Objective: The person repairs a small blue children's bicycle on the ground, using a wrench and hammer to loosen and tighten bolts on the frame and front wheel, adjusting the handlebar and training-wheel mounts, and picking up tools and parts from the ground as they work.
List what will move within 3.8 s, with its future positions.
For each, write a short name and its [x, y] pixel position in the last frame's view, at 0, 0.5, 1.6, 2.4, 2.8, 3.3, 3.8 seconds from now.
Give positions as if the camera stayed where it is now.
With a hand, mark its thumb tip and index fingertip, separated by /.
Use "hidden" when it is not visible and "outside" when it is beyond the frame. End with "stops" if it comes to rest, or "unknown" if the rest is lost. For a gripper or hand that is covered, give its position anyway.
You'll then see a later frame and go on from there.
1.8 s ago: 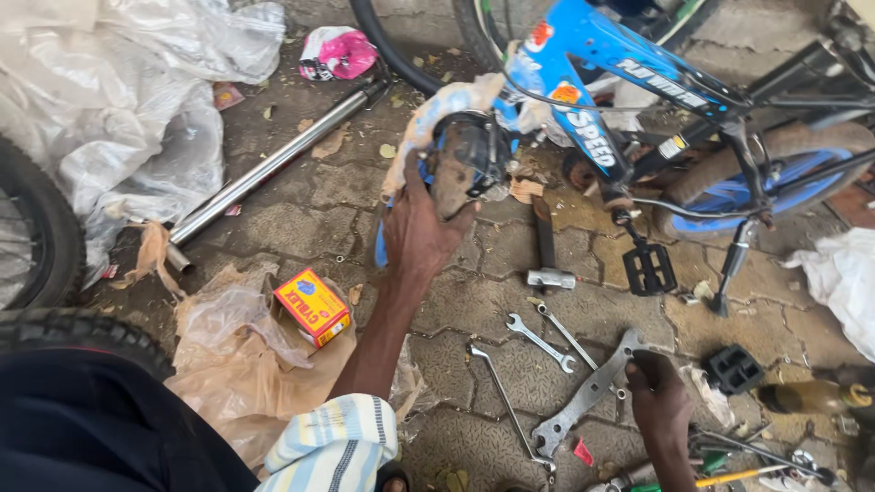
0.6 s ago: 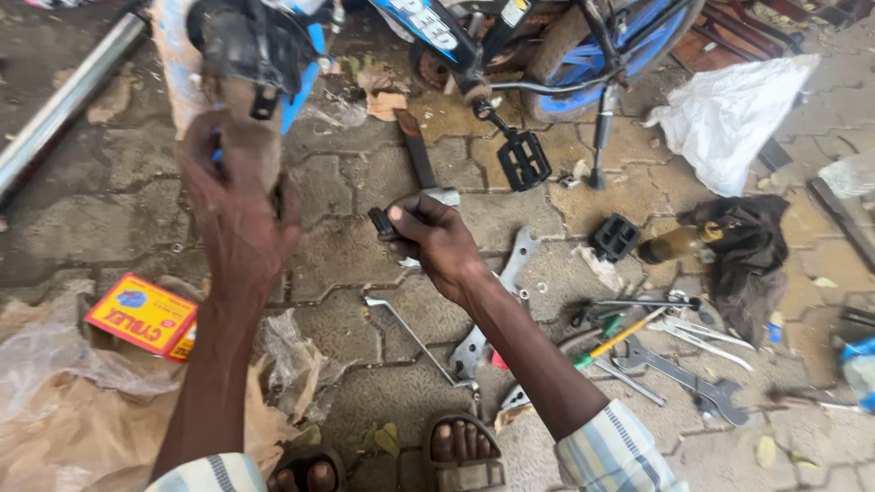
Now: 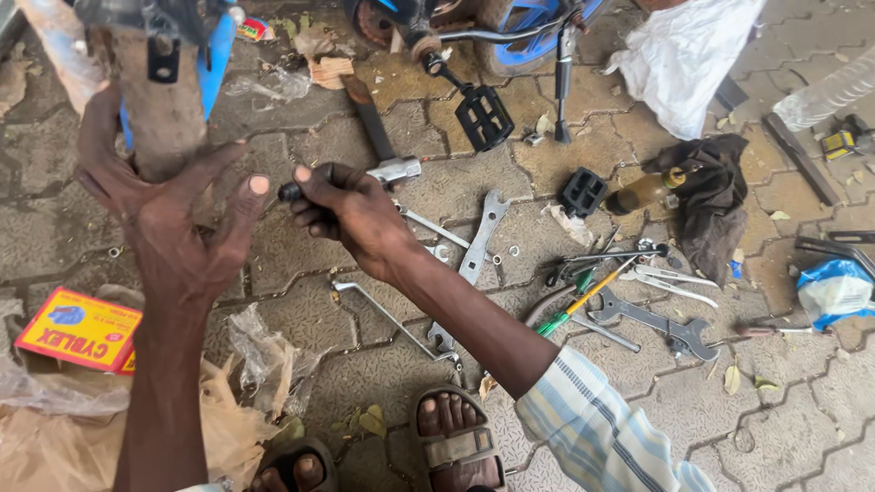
small blue children's bicycle: [390, 21] outside outside stops
black brake pad: [291, 194] [314, 211] hidden [377, 246] [368, 241] [384, 244] [407, 259]
left hand: [257, 192]/[232, 159] [306, 220]/[295, 185] [128, 202]/[126, 201] [377, 244]/[367, 231] [365, 228]/[370, 235] [368, 236]/[369, 239] [394, 253]/[389, 252]
right hand: [301, 179]/[295, 194] [296, 195]/[295, 201] [243, 249]/[224, 226] [387, 224]/[384, 235] [380, 234]/[368, 222] [382, 251]/[373, 231] [406, 261]/[404, 254]

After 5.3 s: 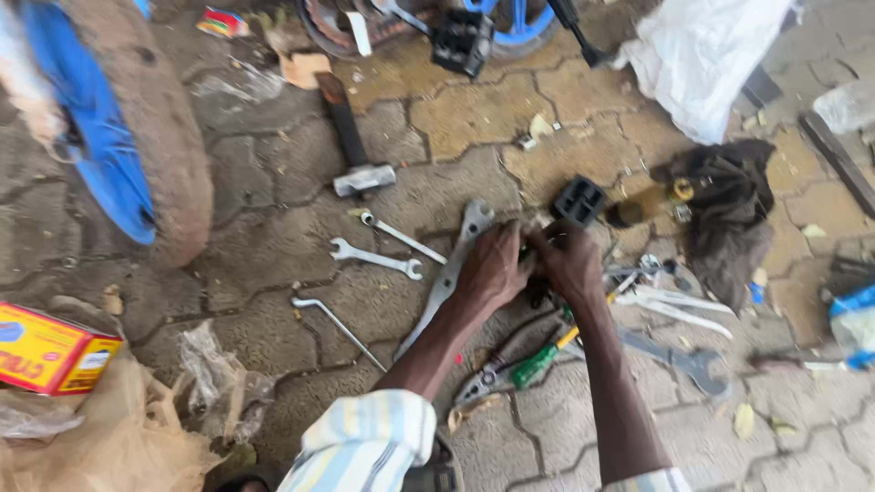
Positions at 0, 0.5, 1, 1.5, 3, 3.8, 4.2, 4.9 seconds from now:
small blue children's bicycle: [328, 27] [328, 27] [328, 27] [328, 27] outside outside outside outside
silver ring wrench: [410, 243] [410, 243] [410, 243] [410, 243] [196, 138] [115, 92] outside [158, 90]
black brake pad: [530, 249] [513, 245] stops
small black brake pad with bolt: hidden hidden hidden [440, 210] [411, 229] stops
left hand: [534, 250]/[520, 225] [420, 226]/[413, 211] [305, 232]/[319, 223] [316, 242]/[336, 234] [179, 36]/outside [198, 9]/outside [216, 27]/outside [198, 28]/outside
right hand: [526, 230]/[546, 236] [451, 272]/[446, 267] [368, 248]/[362, 237] [437, 198]/[451, 206] [212, 114]/[245, 115] [150, 54]/[159, 25] outside [215, 115]/[222, 83]

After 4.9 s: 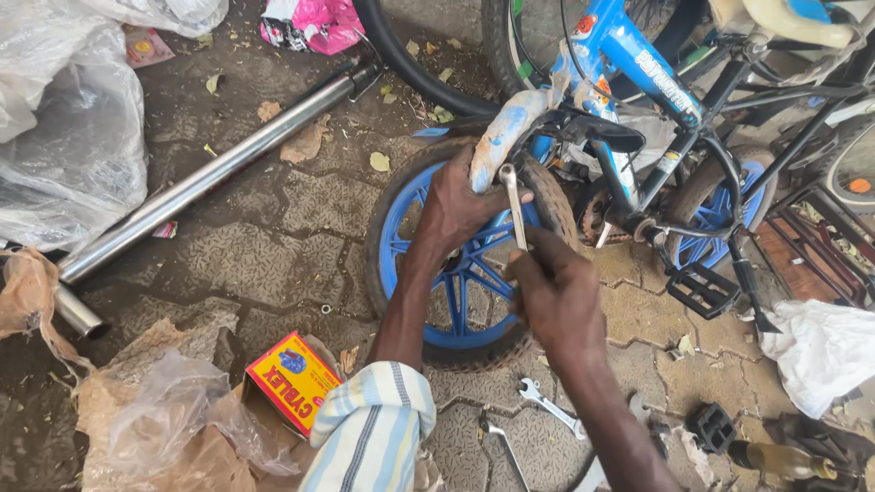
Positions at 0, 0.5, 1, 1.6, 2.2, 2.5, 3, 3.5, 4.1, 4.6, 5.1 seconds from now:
silver ring wrench: [522, 243] [514, 246] [547, 231] [533, 211] [515, 184] [529, 169] [529, 178] [524, 198] [595, 178] [507, 296] [578, 298]
left hand: [529, 196]/[501, 151] [530, 199]/[502, 159] [529, 196]/[504, 147] [536, 195]/[497, 142] [527, 188]/[488, 138] [532, 192]/[482, 128] [533, 191]/[492, 135] [518, 197]/[494, 147] [511, 194]/[491, 143] [508, 183]/[495, 160] [514, 199]/[473, 147]
right hand: [518, 259]/[520, 233] [510, 252]/[518, 237] [551, 232]/[541, 193] [516, 97]/[538, 84] [523, 186]/[510, 154] [529, 178]/[518, 149] [524, 179]/[513, 151] [521, 190]/[505, 169] [570, 167]/[564, 177] [480, 275]/[469, 294] [565, 305]/[564, 302]

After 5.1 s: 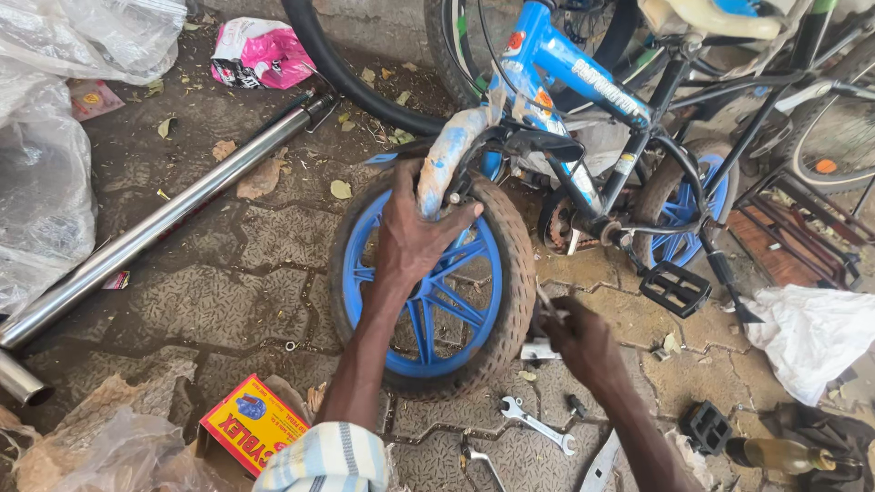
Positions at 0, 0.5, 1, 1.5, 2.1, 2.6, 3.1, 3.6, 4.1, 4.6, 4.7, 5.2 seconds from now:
silver ring wrench: [550, 309] [586, 222] [493, 210] [486, 213] [601, 279] [525, 385] stops
small black brake pad with bolt: [576, 406] [576, 406] [576, 406] [576, 406] [576, 406] [578, 401] [534, 331] [455, 201] [458, 196] [463, 198] [460, 201] hidden
left hand: [476, 214]/[431, 166] [450, 213]/[429, 166] [445, 211]/[434, 164] [453, 208]/[432, 161] [437, 180]/[423, 154] [438, 196]/[434, 171] [445, 212]/[433, 164] [452, 213]/[445, 163] [470, 208]/[444, 170] [483, 209]/[444, 153] [487, 209]/[446, 150] [477, 197]/[442, 154]
right hand: [546, 315]/[545, 312] [545, 215]/[539, 220] [467, 202]/[475, 171] [460, 210]/[483, 198] [581, 276]/[593, 265] [567, 392]/[569, 367] [593, 286]/[586, 271] [470, 206]/[480, 187] [471, 204]/[486, 175] [486, 200]/[507, 163] [489, 199]/[509, 162] [554, 319]/[548, 315]

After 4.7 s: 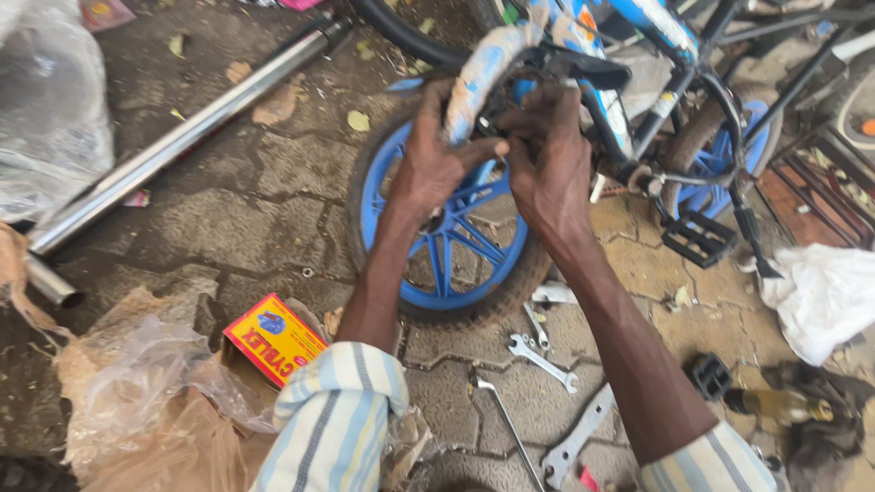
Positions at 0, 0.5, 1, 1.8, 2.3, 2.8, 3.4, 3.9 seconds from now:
right hand: [513, 135]/[537, 95] [567, 266]/[561, 263] [526, 341]/[515, 330] [510, 124]/[506, 112] [511, 115]/[501, 100] [495, 126]/[491, 107] [492, 127]/[487, 106] [481, 129]/[493, 114]

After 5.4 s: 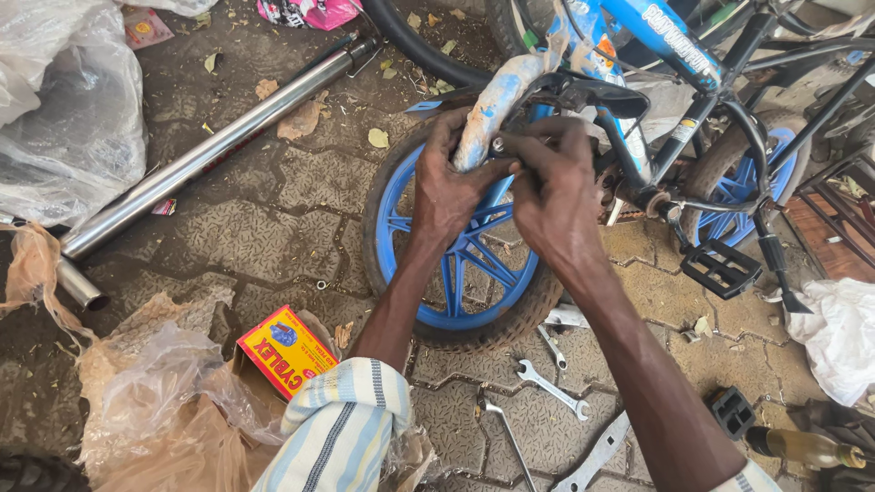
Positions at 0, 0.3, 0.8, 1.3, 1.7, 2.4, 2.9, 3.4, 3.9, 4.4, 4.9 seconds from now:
left hand: [518, 166]/[482, 112] [519, 165]/[479, 112] [517, 162]/[478, 111] [505, 156]/[475, 110] [503, 149]/[476, 103] [499, 151]/[473, 101] [495, 156]/[471, 110] stops
right hand: [530, 172]/[512, 133] [539, 168]/[512, 150] [535, 169]/[518, 154] [494, 148]/[509, 139] [488, 141]/[506, 129] [489, 146]/[500, 135] [485, 154]/[504, 145] [489, 156]/[500, 145] [486, 155]/[496, 141] [487, 150]/[502, 145] [484, 154]/[504, 148]

